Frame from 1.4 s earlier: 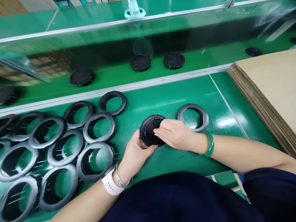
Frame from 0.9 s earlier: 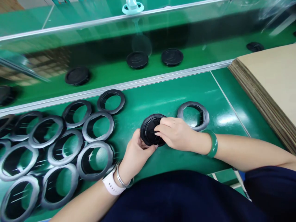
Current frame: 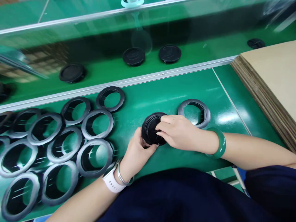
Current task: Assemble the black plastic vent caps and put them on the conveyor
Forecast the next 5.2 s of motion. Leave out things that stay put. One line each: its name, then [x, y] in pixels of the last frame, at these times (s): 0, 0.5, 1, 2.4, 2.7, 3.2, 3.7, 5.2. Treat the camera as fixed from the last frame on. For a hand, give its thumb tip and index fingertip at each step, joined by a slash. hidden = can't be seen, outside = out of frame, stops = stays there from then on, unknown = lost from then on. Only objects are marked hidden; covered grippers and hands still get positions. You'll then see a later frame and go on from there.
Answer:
black plastic vent ring: [155, 129] [155, 130] [156, 131] [155, 133] [155, 134] [155, 135] [155, 136] [178, 54]
black vent flap insert: [155, 129] [155, 130] [156, 131] [155, 134] [155, 135] [155, 136] [155, 137] hidden
black vent flap insert: outside outside outside outside outside outside outside [242, 43]
left hand: [157, 143]/[150, 131] [158, 144]/[150, 131] [159, 145]/[150, 132] [157, 142]/[148, 126] [154, 138]/[149, 129] [153, 135]/[148, 128] [151, 136]/[148, 128] unknown
right hand: [159, 132]/[159, 131] [158, 134]/[159, 132] [159, 134]/[159, 133] [157, 123]/[159, 120] [156, 126]/[160, 123] [155, 135]/[156, 125] [156, 138]/[156, 125] [223, 45]/[227, 42]

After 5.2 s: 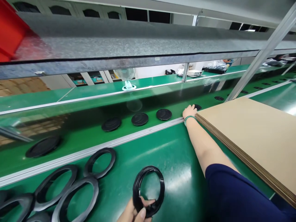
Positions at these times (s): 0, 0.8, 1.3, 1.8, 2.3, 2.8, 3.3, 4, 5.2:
black vent flap insert: [196, 107] [180, 111] [171, 114] [143, 192] [146, 189] [145, 190] [146, 191] [147, 194] [145, 196]
right hand: [187, 109]/[189, 106] [179, 110]/[179, 109] [172, 115]/[172, 114] [144, 191]/[144, 189] [149, 193]/[149, 194] [148, 194]/[149, 193] [148, 196]/[149, 196] [149, 199]/[151, 200] [146, 180]/[148, 181]

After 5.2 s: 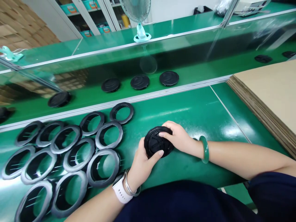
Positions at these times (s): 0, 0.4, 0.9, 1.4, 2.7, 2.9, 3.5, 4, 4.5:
black plastic vent ring: [159, 142] [159, 144] [163, 120] [200, 69] [180, 70] stops
black plastic vent ring: [69, 192] [69, 192] [69, 192] [69, 192] [69, 192] [73, 193] [108, 178] [116, 182] [116, 182]
black plastic vent ring: [122, 113] [122, 113] [122, 113] [122, 113] [122, 113] [123, 115] [165, 109] [163, 107] [165, 107]
black plastic vent ring: [92, 123] [92, 123] [92, 123] [92, 123] [92, 123] [92, 123] [92, 123] [116, 112] [142, 115]
black plastic vent ring: [109, 136] [109, 136] [109, 136] [109, 136] [109, 136] [110, 137] [152, 130] [160, 133] [160, 133]
black plastic vent ring: [103, 167] [103, 167] [103, 167] [103, 167] [98, 176] [109, 166] [154, 161] [161, 165] [161, 165]
black plastic vent ring: [79, 154] [79, 154] [79, 154] [79, 154] [78, 157] [89, 150] [124, 139] [138, 144] [138, 144]
black plastic vent ring: [66, 139] [66, 139] [66, 139] [66, 139] [66, 139] [66, 139] [66, 139] [66, 139] [60, 136]
black plastic vent ring: [49, 133] [49, 133] [49, 133] [49, 133] [49, 133] [49, 133] [49, 133] [49, 133] [44, 137]
left hand: [161, 149]/[153, 137] [156, 146]/[153, 139] [155, 145]/[152, 135] [170, 160]/[167, 146] [100, 185]/[79, 163] [106, 175]/[91, 155] [130, 166]/[118, 136] [132, 122]/[127, 109] [78, 126]/[67, 117]
right hand: [160, 133]/[161, 133] [161, 150]/[157, 135] [165, 118]/[166, 110] [188, 81]/[192, 71] [119, 146]/[110, 128] [113, 158]/[102, 141] [161, 150]/[149, 131] [161, 132]/[155, 117] [165, 123]/[160, 112]

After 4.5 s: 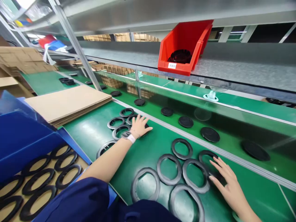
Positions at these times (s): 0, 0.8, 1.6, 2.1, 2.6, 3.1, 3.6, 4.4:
black plastic vent ring: [146, 186] [146, 186] [146, 186] [146, 186] [146, 186] [146, 186] [153, 188] [199, 174]
black plastic vent ring: [140, 125] [158, 150] stops
black plastic vent ring: [122, 133] [124, 132] [142, 139] [142, 139] [141, 143] [144, 143] [145, 140] [145, 140]
black plastic vent ring: [132, 120] [169, 136] stops
black plastic vent ring: [117, 123] [117, 123] [114, 125] [130, 124] [140, 126] stops
black plastic vent ring: [127, 112] [127, 112] [127, 113] [150, 118] [157, 129] stops
left hand: [154, 128]/[151, 119] [134, 135]/[135, 125] [134, 123]/[128, 115] [151, 125]/[150, 122] [154, 142]/[155, 133] [153, 150]/[155, 136] [142, 199]/[153, 205] [191, 171]/[195, 168]
right hand: [211, 176]/[210, 163] [211, 176]/[209, 162] [209, 177]/[207, 164] [206, 174]/[205, 162] [205, 174]/[205, 162] [213, 170]/[210, 165] [217, 169]/[215, 167] [218, 168]/[215, 166]

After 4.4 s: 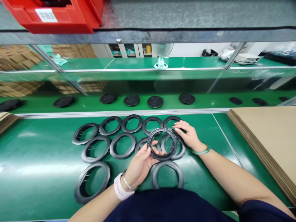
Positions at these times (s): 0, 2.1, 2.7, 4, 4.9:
black plastic vent ring: [162, 144] hidden [156, 145] [157, 146] [159, 147]
black vent flap insert: [259, 102] [213, 99] [205, 101] [161, 143] [160, 145]
right hand: [175, 129]/[173, 128] [210, 101]/[214, 100] [202, 98]/[204, 99] [165, 148]/[160, 146] [164, 147]/[159, 149]

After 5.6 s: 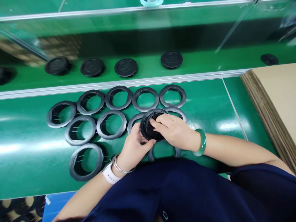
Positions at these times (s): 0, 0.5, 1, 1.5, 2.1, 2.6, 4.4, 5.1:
black plastic vent ring: [154, 125] [154, 124] [155, 130] [154, 132] [165, 108] [216, 54] hidden hidden
black vent flap insert: [154, 125] [154, 124] [155, 130] [154, 133] hidden hidden hidden hidden
left hand: [156, 139]/[149, 126] [157, 140]/[147, 123] [156, 138]/[148, 122] [151, 134]/[148, 124] [147, 137]/[142, 124] [151, 136]/[150, 129] unknown
right hand: [158, 127]/[150, 122] [160, 113]/[157, 111] [158, 119]/[159, 118] [154, 138]/[154, 123] [166, 109]/[167, 97] [214, 60]/[216, 52] unknown

